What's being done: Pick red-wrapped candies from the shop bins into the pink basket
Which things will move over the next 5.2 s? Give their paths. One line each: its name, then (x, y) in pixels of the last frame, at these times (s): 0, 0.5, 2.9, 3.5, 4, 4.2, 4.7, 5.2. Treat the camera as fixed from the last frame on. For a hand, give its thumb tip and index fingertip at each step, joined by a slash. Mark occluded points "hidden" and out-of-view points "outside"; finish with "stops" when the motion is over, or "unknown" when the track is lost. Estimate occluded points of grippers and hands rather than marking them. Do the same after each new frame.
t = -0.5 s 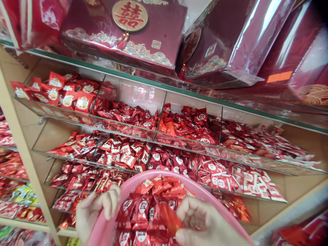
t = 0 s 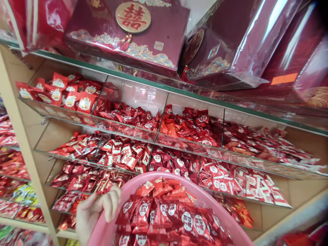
pink plastic basket: (167, 217) (144, 206) (156, 207) (163, 209) (165, 216) (159, 233) (167, 242) (168, 240)
red-wrapped candy: hidden hidden hidden hidden (192, 137) (166, 201) outside outside

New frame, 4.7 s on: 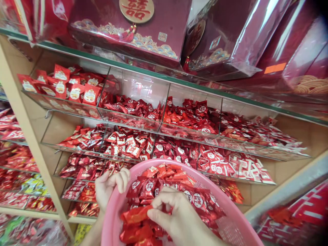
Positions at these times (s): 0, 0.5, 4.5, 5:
red-wrapped candy: (137, 215) (134, 223) hidden hidden
right hand: (151, 212)/(154, 220) (146, 224)/(152, 223) (170, 122)/(175, 118) (179, 109)/(177, 114)

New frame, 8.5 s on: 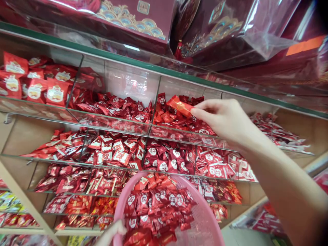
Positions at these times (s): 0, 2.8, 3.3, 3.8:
pink plastic basket: (167, 217) hidden (170, 225) hidden
red-wrapped candy: hidden hidden (189, 110) (175, 233)
right hand: (192, 112)/(191, 118) (169, 112)/(173, 107) (201, 105)/(201, 110) (188, 221)/(196, 229)

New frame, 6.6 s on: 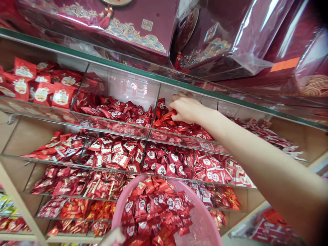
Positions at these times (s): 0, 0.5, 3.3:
red-wrapped candy: (167, 116) (189, 170) hidden
right hand: (173, 116)/(173, 114) (197, 163)/(192, 156) (195, 198)/(200, 195)

